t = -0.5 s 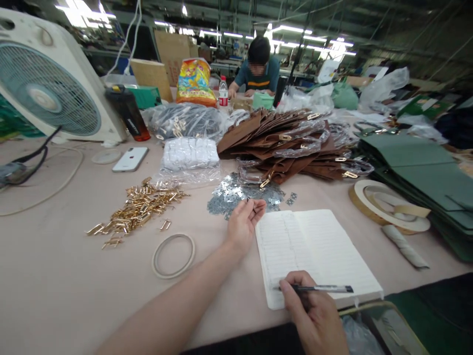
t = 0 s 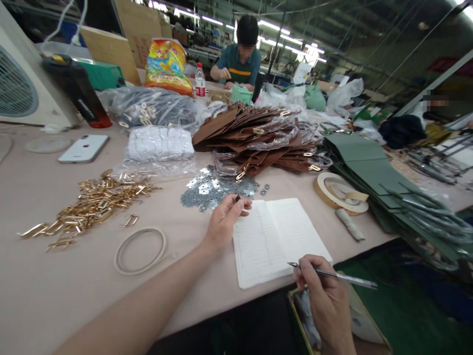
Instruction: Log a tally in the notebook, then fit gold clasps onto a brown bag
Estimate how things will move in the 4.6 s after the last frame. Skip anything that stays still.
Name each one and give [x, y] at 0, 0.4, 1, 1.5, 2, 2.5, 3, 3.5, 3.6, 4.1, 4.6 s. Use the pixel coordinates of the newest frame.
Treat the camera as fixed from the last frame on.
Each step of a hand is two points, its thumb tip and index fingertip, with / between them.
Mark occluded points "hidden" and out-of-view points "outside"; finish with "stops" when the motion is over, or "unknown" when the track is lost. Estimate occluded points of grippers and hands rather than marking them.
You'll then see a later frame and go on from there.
black and clear pen: [333, 275] [307, 266] [303, 262] [304, 262] [304, 264] [304, 263] [307, 266] [303, 262] [302, 265] [281, 273] [273, 274]
small black pen cap: [238, 198] [235, 198] [224, 192] [226, 193] [228, 194] [229, 195] [230, 195] [229, 196] [226, 195] stops
left hand: [244, 201]/[247, 204] [244, 200]/[246, 206] [229, 191]/[231, 195] [233, 191]/[232, 197] [235, 191]/[234, 197] [236, 193]/[235, 199] [236, 194]/[236, 199] [235, 195]/[235, 199] [234, 194]/[234, 199] [231, 195]/[232, 199] [230, 196]/[231, 200]
right hand: [301, 261]/[298, 266] [282, 260]/[283, 274] [278, 261]/[278, 271] [280, 259]/[279, 270] [281, 259]/[280, 270] [281, 259]/[280, 270] [282, 259]/[282, 270] [281, 258]/[281, 268] [282, 260]/[282, 269] [252, 269]/[252, 274] [248, 271]/[248, 277]

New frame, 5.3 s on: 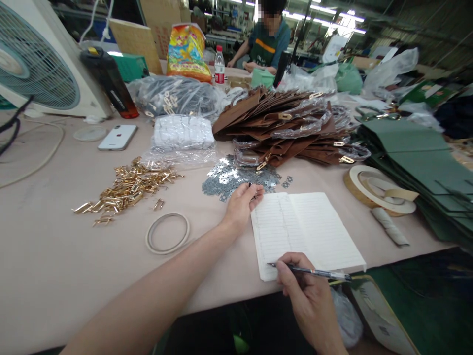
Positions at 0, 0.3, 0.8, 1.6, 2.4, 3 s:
black and clear pen: [310, 271] [310, 270] [303, 270] [300, 270] [304, 271] [383, 276]
small black pen cap: [250, 185] [250, 185] [249, 185] [249, 186] [249, 184] [287, 207]
left hand: [257, 184]/[258, 189] [256, 184]/[257, 189] [256, 184]/[257, 188] [256, 183]/[257, 189] [256, 184]/[257, 189] [294, 212]/[293, 214]
right hand: [279, 265]/[277, 271] [280, 264]/[278, 271] [274, 264]/[273, 271] [271, 263]/[270, 271] [277, 264]/[276, 270] [349, 263]/[341, 266]

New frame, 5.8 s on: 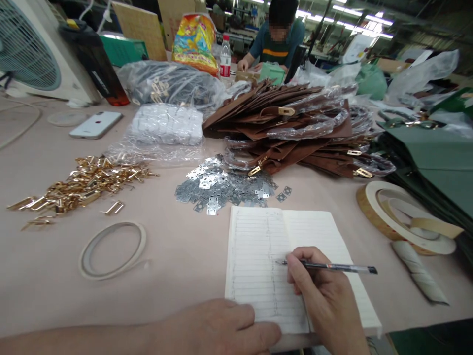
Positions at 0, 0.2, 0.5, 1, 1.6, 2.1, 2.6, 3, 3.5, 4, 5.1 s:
black and clear pen: [327, 266] [326, 267] [325, 267] [326, 268] [326, 268] [326, 267] [327, 268] [326, 267] [326, 268] [325, 272] [330, 283]
right hand: [290, 257]/[290, 273] [291, 258]/[291, 273] [292, 260]/[292, 276] [292, 261]/[292, 276] [292, 260]/[292, 275] [293, 260]/[292, 275] [292, 260]/[291, 275] [292, 259]/[292, 274] [292, 260]/[293, 277] [291, 264]/[294, 283] [294, 273]/[294, 289]

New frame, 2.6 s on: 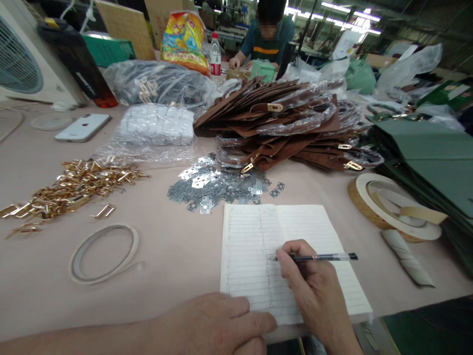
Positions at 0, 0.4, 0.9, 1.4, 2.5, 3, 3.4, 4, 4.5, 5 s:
black and clear pen: [314, 257] [314, 257] [313, 258] [313, 261] [316, 272] [325, 289] [323, 292] [323, 289] stops
left hand: outside outside/[251, 354] outside outside outside outside outside outside outside outside
right hand: [281, 252]/[281, 267] [281, 251]/[282, 266] [281, 252]/[283, 268] [280, 256]/[283, 274] [283, 264]/[284, 280] [288, 281]/[288, 295] [287, 282]/[286, 296] [286, 279]/[285, 293] stops

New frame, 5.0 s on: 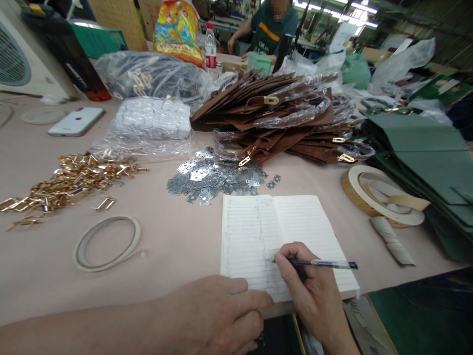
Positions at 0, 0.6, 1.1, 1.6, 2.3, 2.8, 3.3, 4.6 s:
right hand: [281, 256]/[280, 269] [281, 257]/[281, 272] [280, 259]/[281, 273] [280, 257]/[280, 272] [280, 257]/[281, 273] [280, 257]/[282, 273] [281, 259]/[281, 276] [280, 262]/[282, 279]

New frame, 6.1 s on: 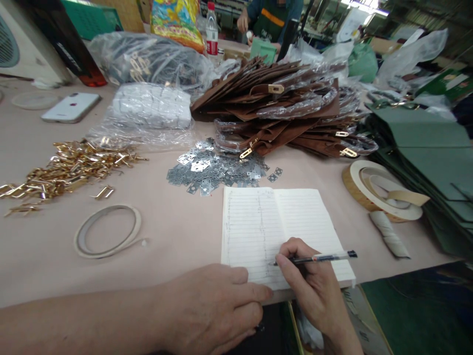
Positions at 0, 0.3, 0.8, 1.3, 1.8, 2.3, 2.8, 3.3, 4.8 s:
small black pen cap: [260, 328] [260, 329] [259, 329] [260, 330] [258, 311] [257, 312] [257, 312] [258, 313] [258, 316]
left hand: [255, 337]/[248, 328] [255, 338]/[248, 328] [255, 338]/[247, 331] [255, 338]/[247, 329] [253, 320]/[255, 311] [253, 320]/[255, 309] [253, 322]/[255, 310] [254, 321]/[249, 316] [252, 322]/[251, 317]

